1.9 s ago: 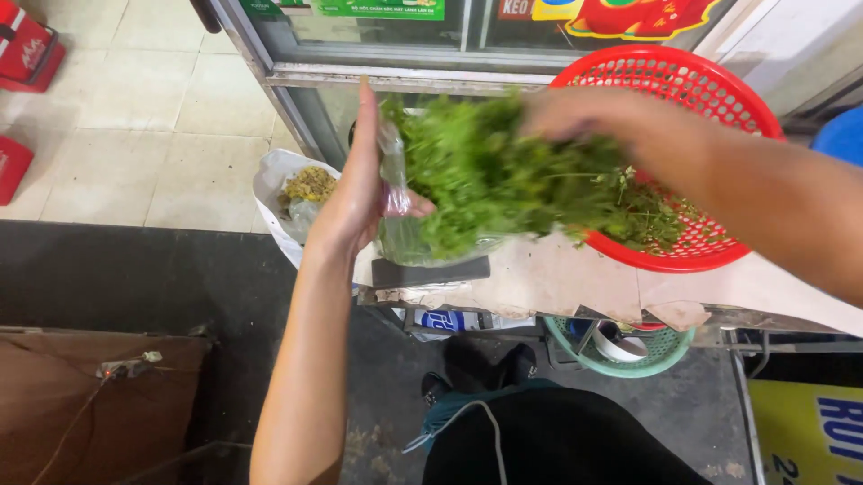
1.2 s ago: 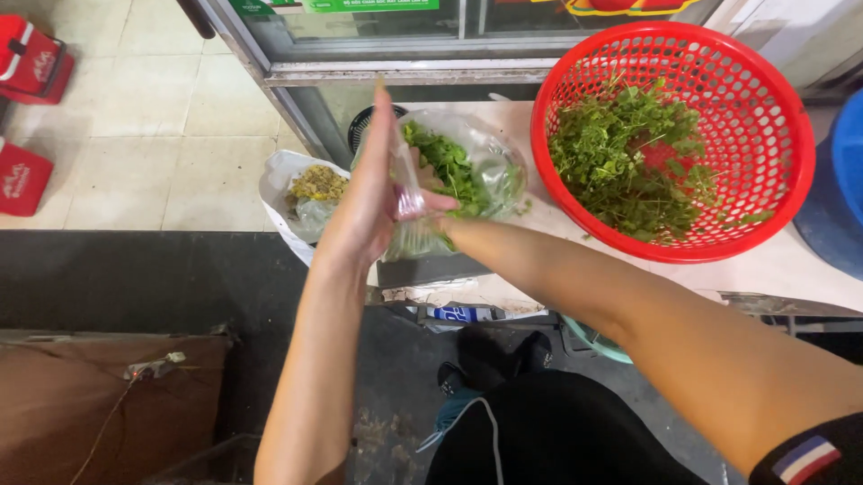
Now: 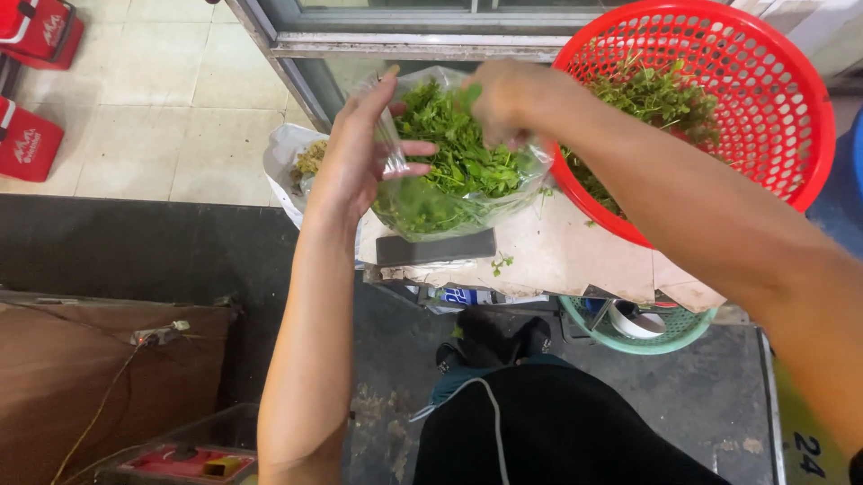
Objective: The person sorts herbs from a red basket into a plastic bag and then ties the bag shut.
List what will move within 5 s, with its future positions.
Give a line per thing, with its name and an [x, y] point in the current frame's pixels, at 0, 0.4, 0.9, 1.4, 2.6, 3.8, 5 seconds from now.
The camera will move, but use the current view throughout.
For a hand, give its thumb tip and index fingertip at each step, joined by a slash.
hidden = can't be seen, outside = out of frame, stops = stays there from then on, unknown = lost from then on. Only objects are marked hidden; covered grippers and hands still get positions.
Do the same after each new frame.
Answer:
red plastic basket: [693, 121] [693, 121] [693, 121] [693, 121] [706, 119] [733, 108] [697, 114]
bunch of green herbs: [647, 110] [647, 110] [647, 110] [647, 110] [648, 133] [696, 146] [713, 98]
left hand: [384, 75]/[386, 71] [395, 87]/[400, 93] [410, 111]/[387, 153] [404, 130]/[380, 161] [607, 196]/[579, 164] [626, 202]/[597, 160] [533, 88]/[499, 83]
right hand: [502, 149]/[501, 136] [492, 126]/[490, 113] [512, 254]/[515, 251] [548, 205]/[554, 196] [676, 58]/[698, 60] [641, 148]/[689, 111] [713, 104]/[704, 74]

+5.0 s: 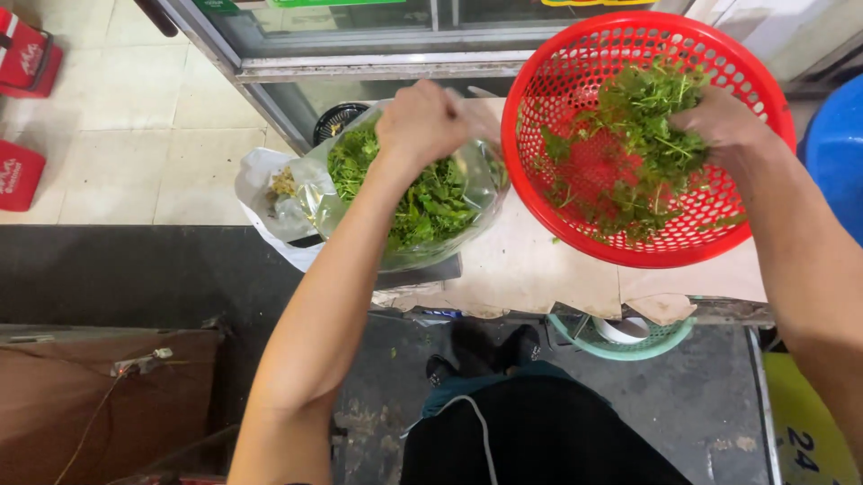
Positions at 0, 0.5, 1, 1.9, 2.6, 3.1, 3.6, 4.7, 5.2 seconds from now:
clear plastic bag of herbs: [405, 191] [411, 186] [428, 169] [420, 174] [445, 162] [459, 147] [423, 174] stops
bunch of green herbs: [650, 121] [688, 89] [583, 44] [427, 154] [394, 192] hidden hidden hidden hidden
left hand: [475, 118]/[443, 113] [472, 79]/[434, 94] [358, 173]/[280, 99] [336, 192]/[223, 100] [341, 208]/[243, 114] unknown
right hand: [661, 121]/[652, 90] [684, 88]/[673, 49] [652, 22]/outside [478, 171]/[475, 118] [349, 129]/[358, 118] [411, 165]/[410, 156] [237, 419]/[253, 417] [380, 343]/[376, 338] [358, 363]/[356, 359]

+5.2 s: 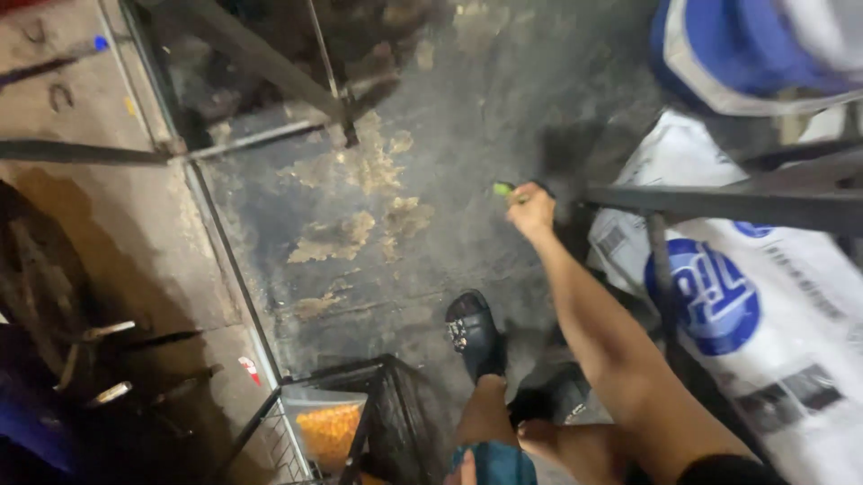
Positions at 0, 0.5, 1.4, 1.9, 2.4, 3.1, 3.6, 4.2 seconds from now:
small green leaf: [503, 189] outside hidden hidden hidden hidden hidden hidden
right hand: [512, 202]/[519, 197] outside unknown

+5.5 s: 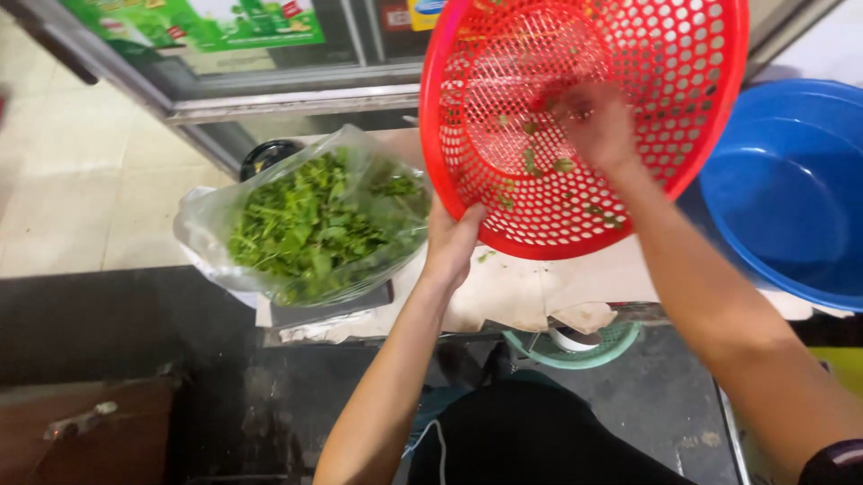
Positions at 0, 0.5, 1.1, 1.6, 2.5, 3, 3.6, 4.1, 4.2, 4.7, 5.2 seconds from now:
red plastic basket: [580, 101] [575, 95] [567, 104] [578, 111] [565, 108] [546, 107] [545, 108] [577, 114] [580, 113] [573, 117] [580, 124]
left hand: [481, 206]/[468, 169] [485, 209]/[466, 177] [489, 211]/[473, 179] [492, 213]/[474, 180] [485, 209]/[465, 176] [481, 211]/[454, 175] [477, 213]/[450, 177] [496, 214]/[472, 178] stops
right hand: [559, 117]/[558, 109] [577, 133]/[583, 124] [510, 201]/[502, 184] [507, 197]/[499, 180] [498, 199]/[494, 183] [491, 163]/[487, 146] [434, 104]/[433, 94] [583, 206]/[580, 202] [596, 198]/[592, 191] [574, 200]/[578, 187] [584, 219]/[578, 212]

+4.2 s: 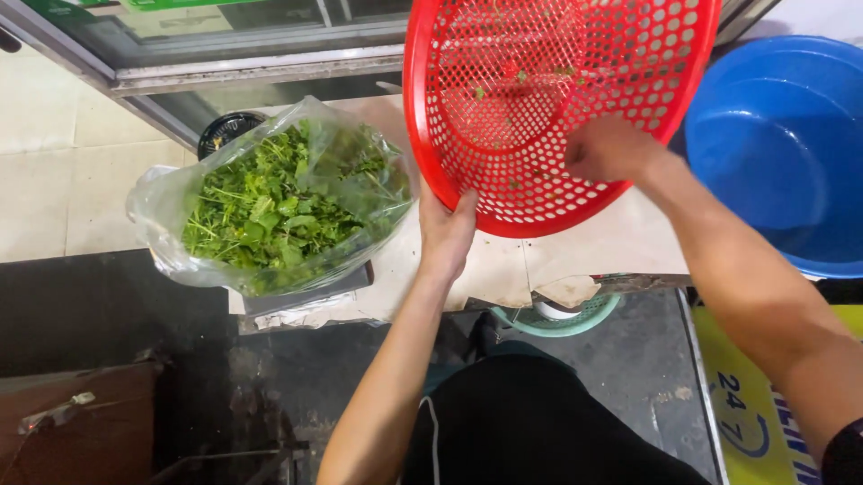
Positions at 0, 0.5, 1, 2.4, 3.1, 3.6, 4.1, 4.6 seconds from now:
red plastic basket: [558, 78] [550, 82] [557, 89] outside outside outside outside outside
blue plastic basin: [782, 155] [782, 155] [782, 155] [782, 155] [718, 170] [649, 160] [707, 184] [707, 184]
left hand: [471, 190]/[447, 151] [469, 193]/[441, 148] [468, 191]/[447, 149] [848, 187]/[801, 83] [647, 151]/[644, 106] [621, 156]/[602, 152] [683, 203]/[655, 197] [505, 234]/[508, 224]
right hand: [576, 169]/[572, 162] [553, 172]/[558, 158] [564, 191]/[558, 185] outside outside outside outside [751, 228]/[808, 167]

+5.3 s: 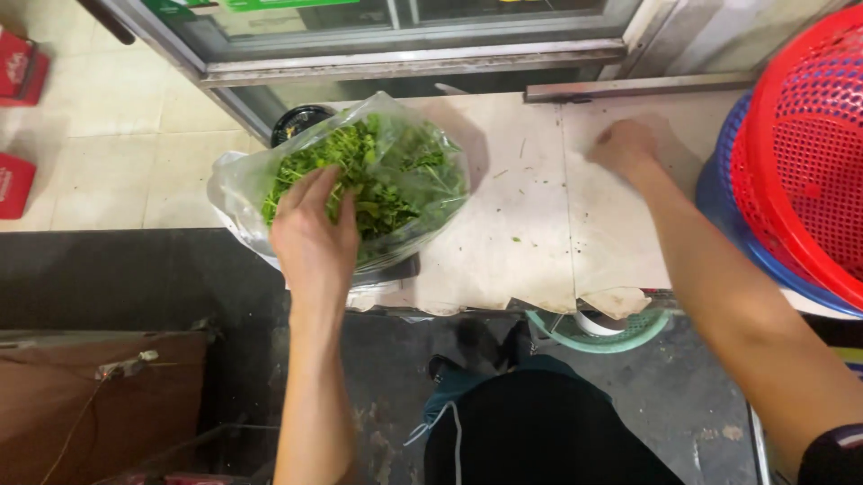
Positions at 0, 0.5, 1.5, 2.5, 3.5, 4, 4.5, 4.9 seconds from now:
clear plastic bag of herbs: [357, 186] [357, 186] [340, 186] [401, 159] [450, 188] [459, 186] [465, 188] [461, 193]
left hand: [346, 194]/[335, 168] [244, 219]/[220, 206] [265, 164]/[251, 133] [312, 130]/[305, 133] [440, 145]/[431, 136] [448, 145]/[434, 147] [491, 127]/[482, 129] [482, 131]/[470, 136]
right hand: [591, 158]/[599, 147] [520, 145]/[535, 132] [404, 112]/[394, 116] [487, 65]/[499, 85] [441, 101]/[441, 100] [519, 101]/[511, 103] [524, 142]/[520, 116] [495, 163]/[495, 139]

